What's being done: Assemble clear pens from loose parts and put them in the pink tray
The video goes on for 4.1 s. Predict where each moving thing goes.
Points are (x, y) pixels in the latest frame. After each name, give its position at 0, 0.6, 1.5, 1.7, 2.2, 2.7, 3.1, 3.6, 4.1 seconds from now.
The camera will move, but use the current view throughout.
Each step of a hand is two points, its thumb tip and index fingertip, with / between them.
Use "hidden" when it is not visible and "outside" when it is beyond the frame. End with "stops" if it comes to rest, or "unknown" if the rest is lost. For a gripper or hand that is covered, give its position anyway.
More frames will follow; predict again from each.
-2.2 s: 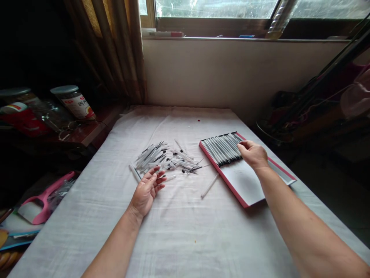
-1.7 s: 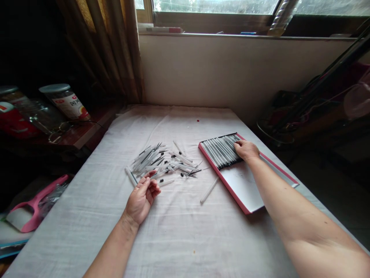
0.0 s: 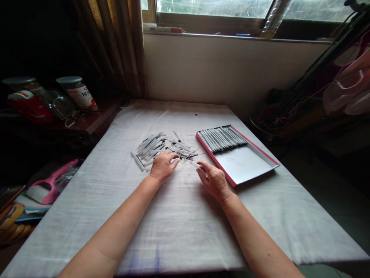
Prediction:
clear pen barrel: (198, 166) (202, 165) (187, 174) (187, 174) (191, 172) (206, 162) (204, 163) (190, 169) (175, 165)
thin black ink refill: hidden hidden (168, 161) (169, 161) (180, 159) hidden hidden hidden hidden
left hand: (179, 161)/(180, 160) (191, 155)/(191, 156) (174, 161)/(168, 162) (175, 161)/(170, 162) (184, 162)/(181, 162) (177, 157)/(180, 157) (183, 156)/(184, 159) (171, 161)/(170, 161) (168, 167)/(168, 165)
right hand: (199, 169)/(196, 164) (203, 169)/(200, 160) (187, 177)/(183, 172) (186, 176)/(182, 172) (189, 173)/(186, 170) (204, 164)/(202, 160) (202, 166)/(199, 161) (191, 172)/(186, 169) (180, 172)/(174, 169)

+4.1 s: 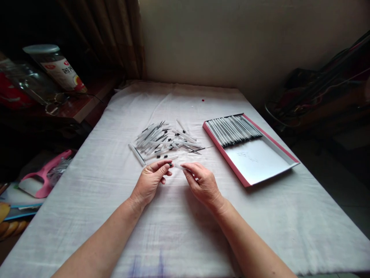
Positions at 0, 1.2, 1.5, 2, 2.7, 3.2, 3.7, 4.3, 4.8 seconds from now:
right hand: (186, 171)/(179, 167) (185, 172)/(178, 167) (185, 172)/(179, 167) (183, 173)/(181, 171) (178, 171)/(177, 164) stops

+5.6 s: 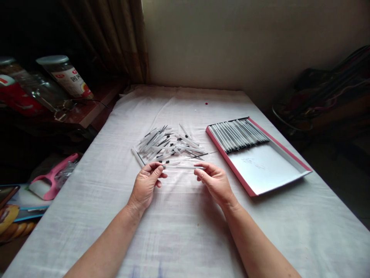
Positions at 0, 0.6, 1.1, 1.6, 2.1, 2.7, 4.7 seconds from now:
clear pen barrel: (182, 167) (208, 168) (200, 169) (189, 176) (188, 179) (232, 136) (257, 127)
small black end plug: (164, 167) (197, 183) hidden hidden hidden hidden hidden
clear pen cap: hidden hidden (180, 160) (179, 173) (180, 178) hidden hidden
left hand: (165, 167)/(161, 166) (175, 153)/(178, 150) (177, 163)/(179, 159) (176, 175)/(179, 171) (177, 179)/(181, 177) (159, 163)/(161, 150) (151, 157)/(155, 154)
right hand: (195, 170)/(194, 167) (212, 160)/(206, 160) (198, 172)/(195, 168) (191, 179)/(186, 175) (189, 181)/(184, 179) (235, 139)/(234, 137) (262, 117)/(257, 124)

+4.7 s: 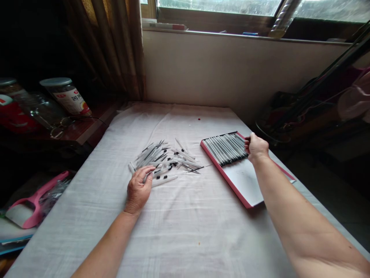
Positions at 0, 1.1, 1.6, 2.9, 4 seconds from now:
clear pen barrel: (179, 144) (190, 144) (206, 170) (200, 176) (194, 180)
left hand: (150, 174)/(154, 170) (155, 177)/(160, 173) (174, 163)/(177, 161) (158, 175)/(157, 175) (175, 177)/(180, 167)
right hand: (249, 133)/(245, 138) (194, 147)/(193, 144) (218, 166)/(215, 168) (199, 179)/(193, 171) (192, 182)/(191, 178)

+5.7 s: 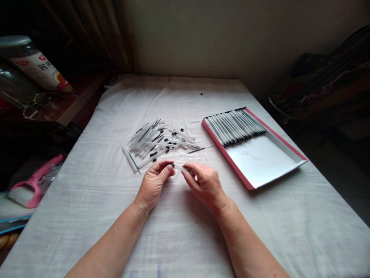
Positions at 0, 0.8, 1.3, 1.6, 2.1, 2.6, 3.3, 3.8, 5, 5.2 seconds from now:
clear pen barrel: (183, 169) (184, 170) (183, 171) (183, 168) (179, 163) (179, 159) (179, 161) (179, 161) (220, 148) (208, 152)
small black end plug: (173, 165) (174, 168) (173, 169) (172, 167) (161, 162) (159, 160) (159, 162) (159, 161) hidden hidden
left hand: (173, 167)/(171, 163) (175, 171)/(174, 166) (173, 171)/(173, 165) (173, 170)/(172, 165) (162, 162)/(161, 159) (160, 161)/(159, 158) (160, 161)/(159, 159) (159, 161)/(158, 159) (178, 144)/(177, 144) (181, 146)/(182, 139)
right hand: (184, 171)/(182, 169) (183, 173)/(182, 171) (184, 172)/(183, 171) (185, 173)/(184, 166) (192, 170)/(192, 162) (197, 163)/(197, 159) (199, 161)/(198, 163) (197, 161)/(196, 167) (220, 152)/(215, 143) (210, 156)/(205, 147)

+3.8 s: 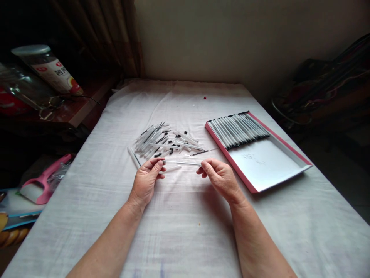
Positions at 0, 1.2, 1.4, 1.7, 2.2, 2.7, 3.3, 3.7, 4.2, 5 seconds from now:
clear pen barrel: (183, 163) (223, 151) (212, 154) (190, 169) (189, 168) (187, 170) (188, 169) (186, 172) (185, 171) (232, 128)
clear pen cap: hidden hidden (184, 144) (174, 161) (178, 164) (178, 166) (178, 166) (179, 170) (180, 169) hidden
left hand: (164, 162)/(163, 160) (182, 146)/(181, 146) (185, 148)/(186, 141) (176, 159)/(172, 156) (181, 165)/(175, 162) (182, 166)/(176, 165) (183, 167)/(179, 163) (180, 168)/(180, 169) (181, 168)/(180, 168) (170, 160)/(174, 168)
right hand: (201, 163)/(200, 169) (224, 155)/(218, 146) (213, 158)/(209, 149) (192, 173)/(185, 169) (191, 172)/(184, 167) (190, 174)/(184, 173) (190, 173)/(184, 172) (189, 175)/(184, 174) (187, 175)/(183, 175) (232, 129)/(231, 128)

